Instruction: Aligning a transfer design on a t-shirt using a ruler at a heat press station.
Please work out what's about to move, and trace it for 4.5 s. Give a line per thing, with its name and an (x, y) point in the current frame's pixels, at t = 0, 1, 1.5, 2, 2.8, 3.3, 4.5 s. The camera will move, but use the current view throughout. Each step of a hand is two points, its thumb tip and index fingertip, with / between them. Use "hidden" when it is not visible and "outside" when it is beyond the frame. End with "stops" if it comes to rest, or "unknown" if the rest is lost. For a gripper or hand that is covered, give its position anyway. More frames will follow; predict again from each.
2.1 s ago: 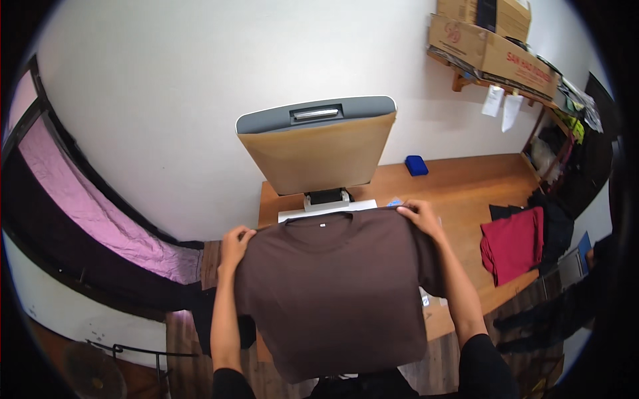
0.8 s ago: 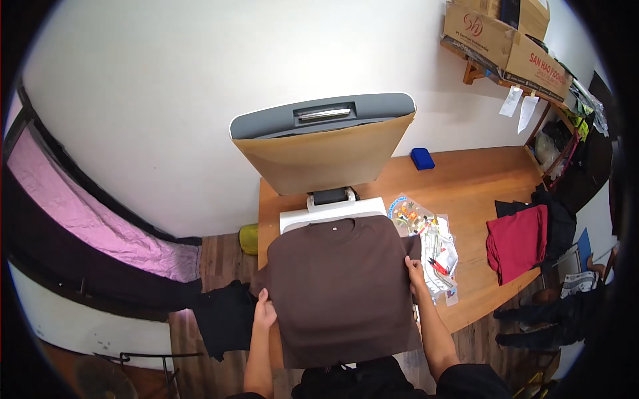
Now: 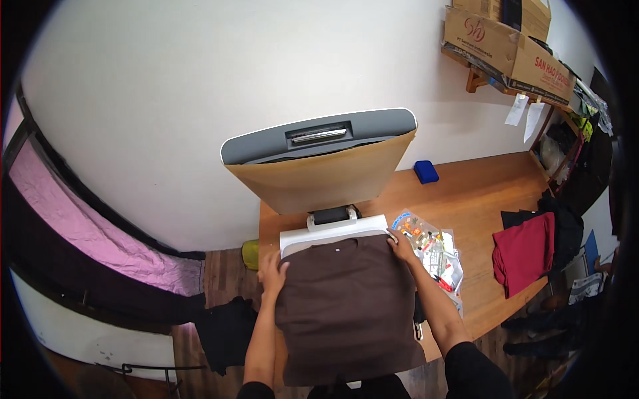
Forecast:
left hand: (283, 262)/(275, 252) (276, 325)/(277, 326) (280, 330)/(280, 327) (285, 334)/(275, 328) (343, 342)/(340, 337) (255, 342)/(257, 343) (282, 352)/(279, 348)
right hand: (386, 236)/(387, 226) (409, 312)/(414, 312) (422, 313)/(424, 311) (419, 308)/(419, 299) (415, 307)/(416, 301) (416, 309)/(419, 304) (416, 331)/(419, 327)

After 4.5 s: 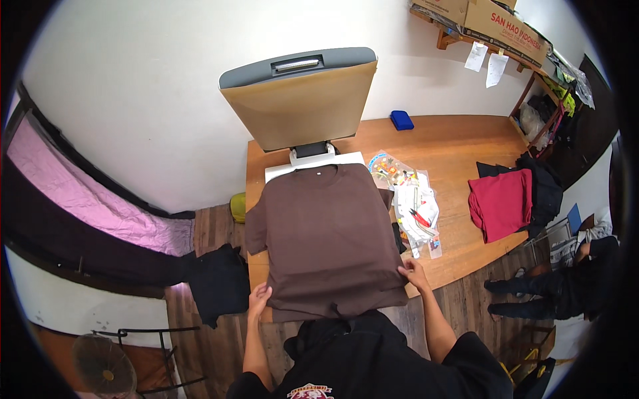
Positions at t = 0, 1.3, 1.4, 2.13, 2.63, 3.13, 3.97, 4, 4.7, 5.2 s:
left hand: (268, 285)/(266, 283) (264, 259)/(249, 251) (261, 242)/(251, 233) (270, 189)/(267, 188) (300, 214)/(293, 198) (286, 245)/(277, 231) (272, 263)/(263, 260) (272, 263)/(263, 260) (268, 270)/(265, 269) (267, 286)/(268, 289)
right hand: (396, 265)/(400, 262) (394, 236)/(402, 231) (392, 203)/(397, 204) (364, 171)/(366, 167) (339, 201)/(336, 185) (360, 224)/(358, 211) (385, 239)/(389, 238) (387, 238)/(391, 236) (394, 242)/(398, 239) (400, 263)/(403, 262)

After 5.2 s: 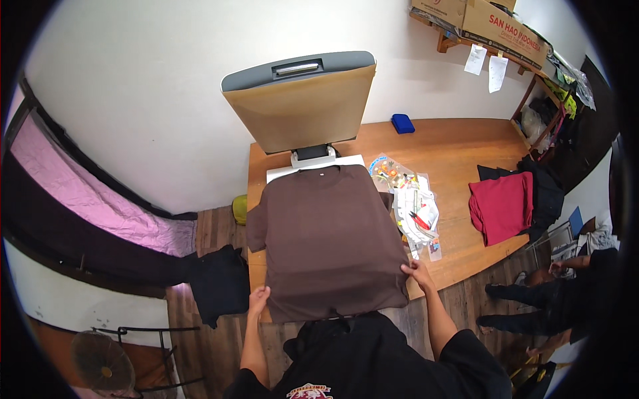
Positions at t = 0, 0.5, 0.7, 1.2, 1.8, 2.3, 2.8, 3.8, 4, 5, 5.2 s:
brown t-shirt: (332, 239) (332, 241) (331, 241) (330, 239) (331, 238) (331, 238) (328, 233) (327, 237) (328, 236) (323, 230) (323, 228)
left hand: (267, 286)/(268, 290) (269, 309)/(268, 309) (268, 301)/(269, 300) (251, 278)/(254, 278) (269, 299)/(267, 304) (269, 298)/(271, 302) (244, 283)/(243, 286) (272, 263)/(270, 262) (271, 259)/(267, 256) (261, 243)/(262, 244) (255, 249)/(243, 247)
right hand: (399, 265)/(402, 264) (405, 287)/(408, 287) (404, 276)/(404, 277) (414, 246)/(413, 247) (399, 278)/(407, 277) (402, 284)/(407, 283) (425, 251)/(427, 256) (383, 238)/(387, 239) (385, 232)/(392, 235) (359, 223)/(361, 208) (360, 226)/(361, 212)

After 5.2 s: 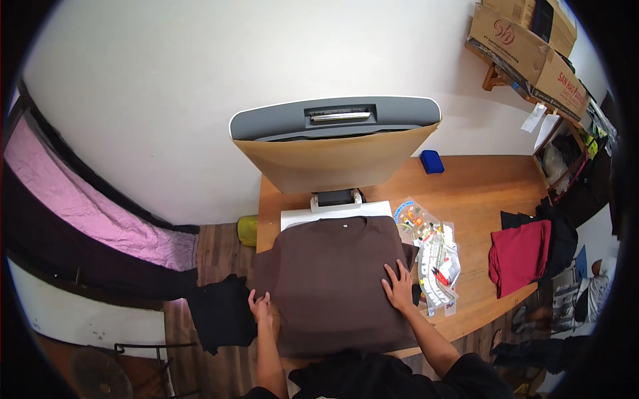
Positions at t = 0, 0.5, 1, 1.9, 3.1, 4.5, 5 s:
left hand: (263, 292)/(250, 288) (312, 248)/(297, 229) (277, 278)/(273, 284) (272, 286)/(268, 281) (278, 302)/(265, 289) (286, 332)/(276, 309) (280, 323)/(265, 309)
right hand: (380, 282)/(383, 268) (360, 244)/(360, 227) (393, 256)/(401, 259) (396, 266)/(403, 260) (405, 288)/(413, 273) (409, 313)/(417, 290) (410, 318)/(418, 301)

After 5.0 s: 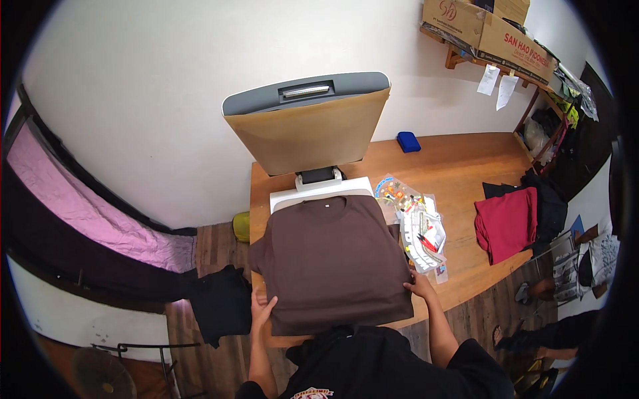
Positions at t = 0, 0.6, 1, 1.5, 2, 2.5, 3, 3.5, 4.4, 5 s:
left hand: (275, 298)/(260, 288) (289, 272)/(278, 259) (270, 213)/(269, 205) (268, 214)/(266, 215) (292, 219)/(278, 207) (282, 216)/(274, 209) (271, 217)/(268, 215) (265, 228)/(253, 218) (274, 223)/(266, 213) (299, 253)/(293, 237)
right hand: (401, 286)/(407, 269) (375, 256)/(380, 241) (376, 203)/(377, 193) (377, 195)/(380, 190) (350, 214)/(356, 196) (370, 198)/(374, 190) (367, 199)/(371, 197) (378, 203)/(384, 191) (383, 200)/(383, 199) (358, 234)/(358, 220)

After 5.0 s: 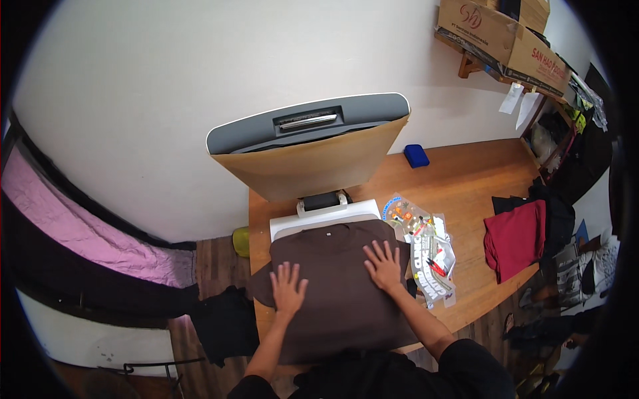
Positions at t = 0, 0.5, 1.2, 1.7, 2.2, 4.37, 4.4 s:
left hand: (304, 283)/(296, 267) (286, 306)/(272, 293) (307, 335)/(291, 318) (318, 319)/(311, 303) (308, 326)/(298, 310) (291, 319)/(282, 305) (292, 319)/(282, 304)
right hand: (365, 262)/(365, 247) (386, 280)/(398, 264) (360, 255)/(362, 254) (345, 278)/(343, 262) (367, 300)/(368, 284) (383, 297)/(394, 280) (379, 298)/(388, 280)

